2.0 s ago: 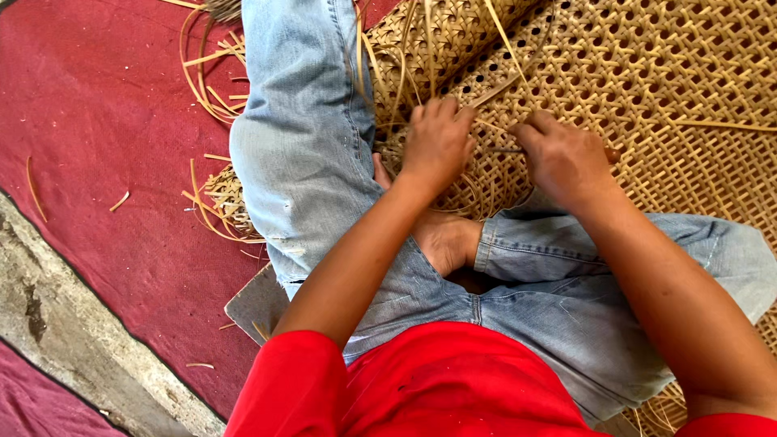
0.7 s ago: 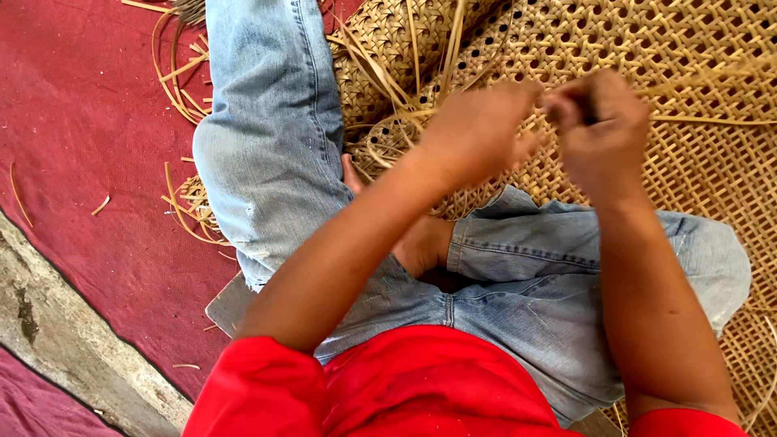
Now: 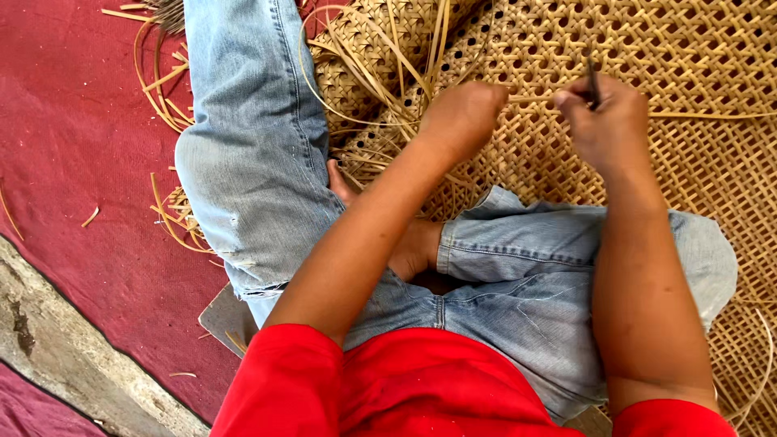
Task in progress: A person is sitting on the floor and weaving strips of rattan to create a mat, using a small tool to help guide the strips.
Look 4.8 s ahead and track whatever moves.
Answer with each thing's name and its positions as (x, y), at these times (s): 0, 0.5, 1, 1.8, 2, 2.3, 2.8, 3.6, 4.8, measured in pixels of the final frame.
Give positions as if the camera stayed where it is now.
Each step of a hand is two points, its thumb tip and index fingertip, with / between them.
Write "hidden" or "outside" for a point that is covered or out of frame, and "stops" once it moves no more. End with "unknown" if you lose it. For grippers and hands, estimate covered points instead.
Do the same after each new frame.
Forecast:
red-handled metal weaving tool: (594, 90) (530, 136) (506, 107) (512, 104) (512, 105) (503, 114) (465, 110) (521, 118) (517, 128)
long thin rattan strip: (524, 100) (323, 183) (231, 126) (247, 128) (247, 125) (236, 120) (267, 100) (299, 130) (305, 144)
left hand: (496, 109)/(496, 119) (432, 131)/(424, 137) (419, 134)/(415, 142) (426, 120)/(424, 127) (427, 120)/(423, 127) (412, 133)/(412, 129) (430, 122)/(430, 118) (444, 134)/(434, 133) (433, 128)/(433, 129)
right hand: (557, 98)/(559, 97) (481, 125)/(496, 133) (451, 113)/(474, 123) (465, 109)/(489, 119) (444, 106)/(475, 114) (450, 115)/(472, 115) (459, 113)/(461, 122) (463, 118)/(485, 126) (467, 120)/(487, 124)

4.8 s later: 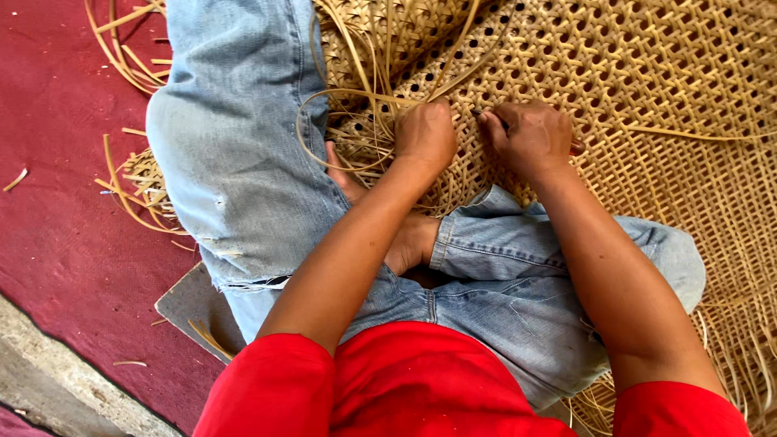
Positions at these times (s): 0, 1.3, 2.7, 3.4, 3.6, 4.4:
red-handled metal weaving tool: (534, 132) (533, 133) hidden (621, 118) (716, 124) (555, 139)
long thin rattan strip: (301, 121) (430, 119) (579, 124) (524, 115) (571, 119) (496, 116)
left hand: (444, 120)/(442, 122) (405, 136)/(410, 134) (432, 118)/(451, 112) (436, 121)/(428, 104) (434, 120)/(425, 108) (492, 121)/(504, 96)
right hand: (484, 117)/(502, 124) (548, 89)/(545, 98) (728, 127)/(756, 90) (591, 120)/(588, 119) (682, 116)/(689, 143) (544, 134)/(549, 121)

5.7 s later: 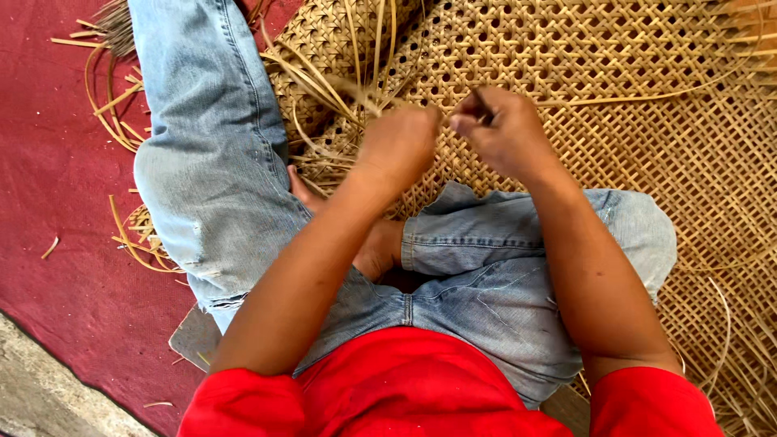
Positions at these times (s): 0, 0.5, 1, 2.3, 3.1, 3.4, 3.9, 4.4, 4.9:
red-handled metal weaving tool: (486, 114) (509, 96) (495, 122) (495, 123) (471, 107) (472, 105) (489, 113) (523, 119) (523, 117)
long thin rattan strip: (442, 117) (343, 130) (267, 202) (313, 160) (433, 119) (442, 125) (436, 135) (445, 123) (333, 130)
left hand: (424, 132)/(426, 141) (449, 99)/(457, 106) (409, 133)/(407, 137) (419, 127)/(413, 130) (410, 142)/(421, 124) (428, 133)/(428, 138) (436, 140)/(427, 147) stops
right hand: (459, 121)/(458, 119) (471, 97)/(471, 100) (441, 119)/(460, 122) (444, 117)/(461, 120) (451, 117)/(453, 122) (458, 116)/(458, 126) (439, 123)/(474, 118) (461, 95)/(493, 111) (468, 109)/(489, 113)

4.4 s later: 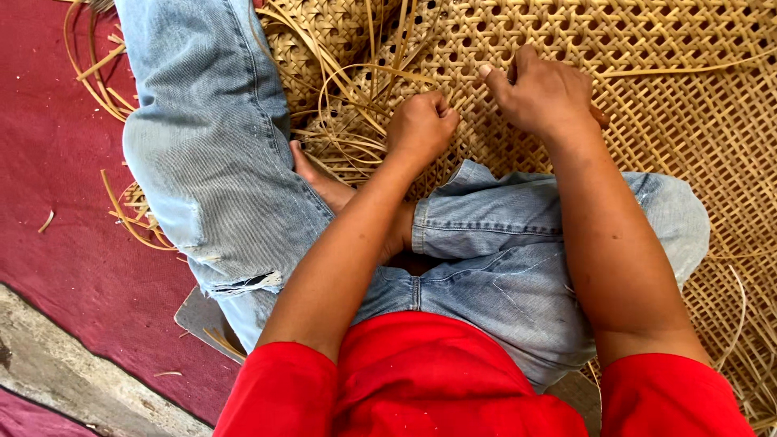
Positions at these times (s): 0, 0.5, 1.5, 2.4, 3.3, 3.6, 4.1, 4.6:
red-handled metal weaving tool: (552, 95) (550, 92) (489, 83) (540, 51) (507, 105) (530, 118) (526, 106) (534, 101)
long thin rattan strip: (464, 97) (339, 103) (317, 78) (295, 79) (312, 75) (305, 63) (304, 78) (299, 120)
left hand: (451, 113)/(444, 124) (450, 112)/(448, 128) (432, 104)/(435, 93) (380, 124)/(383, 124) (443, 114)/(441, 106) (458, 99)/(458, 99) (464, 100)/(461, 98) (453, 102)/(448, 107)
right hand: (484, 65)/(518, 84) (489, 81)/(512, 86) (487, 86)/(488, 85) (534, 55)/(535, 69) (485, 120)/(502, 96) (505, 126)/(525, 102) (505, 110)/(523, 92) (500, 95)/(520, 93)

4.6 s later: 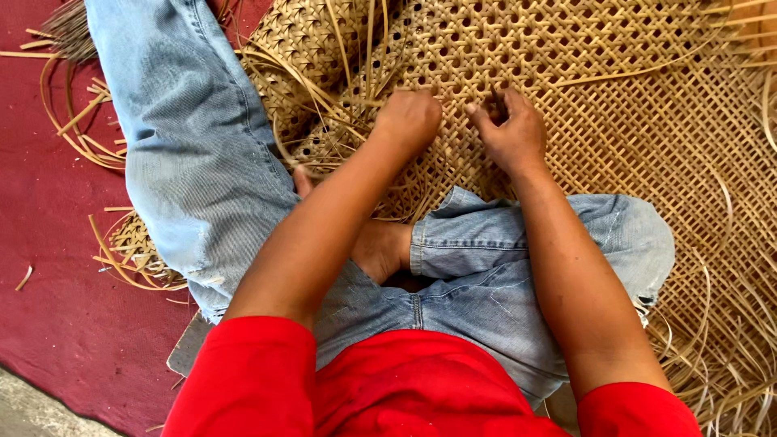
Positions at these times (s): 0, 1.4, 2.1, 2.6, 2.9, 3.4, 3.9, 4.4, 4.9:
red-handled metal weaving tool: (500, 109) (468, 98) (465, 94) (488, 107) (502, 114) (654, 46) (670, 75) (528, 96) (501, 93)
long thin rattan strip: (285, 146) (301, 137) (290, 140) (538, 85) (435, 104) (519, 79) (545, 77) (487, 112) (470, 110)
left hand: (428, 117)/(424, 122) (417, 125)/(424, 113) (355, 122)/(359, 127) (416, 103)/(423, 92) (411, 122)/(413, 99) (411, 110)/(402, 107) (488, 127)/(490, 85) (490, 133)/(471, 129) (459, 117)/(459, 123)
right hand: (470, 106)/(488, 103) (458, 105)/(467, 104) (452, 98)/(460, 105) unknown

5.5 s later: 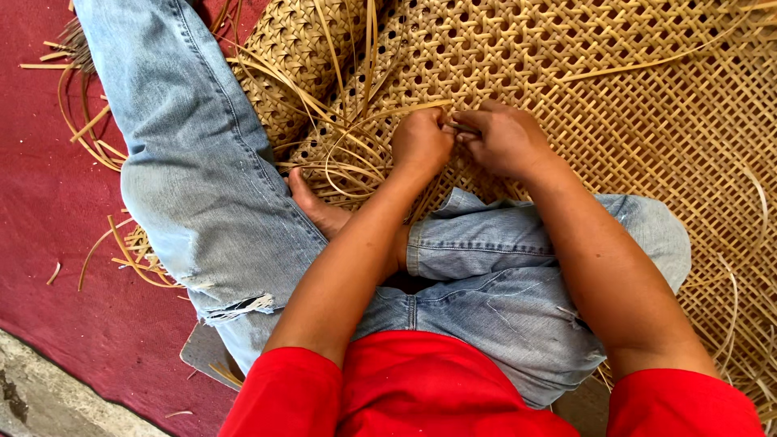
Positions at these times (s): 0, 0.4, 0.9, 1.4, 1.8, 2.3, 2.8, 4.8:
red-handled metal weaving tool: (486, 134) (534, 111) (536, 97) (489, 90) (603, 60) (505, 85) (570, 104) (578, 78)
long thin rattan strip: (449, 127) (332, 159) (340, 157) (346, 145) (525, 83) (462, 118) (467, 115) (519, 94)
left hand: (449, 132)/(451, 139) (447, 127)/(443, 132) (452, 118)/(450, 119) (440, 114)/(447, 100) (489, 115)/(486, 83) (457, 133)/(449, 142) (455, 131)/(451, 149) (460, 112)/(460, 102)
right hand: (470, 134)/(461, 121) (486, 100)/(504, 98) (487, 93)/(502, 102) (475, 90)/(485, 97) (556, 69)/(561, 78) (473, 106)/(495, 108) (516, 84)/(526, 98) (565, 67)/(575, 58)

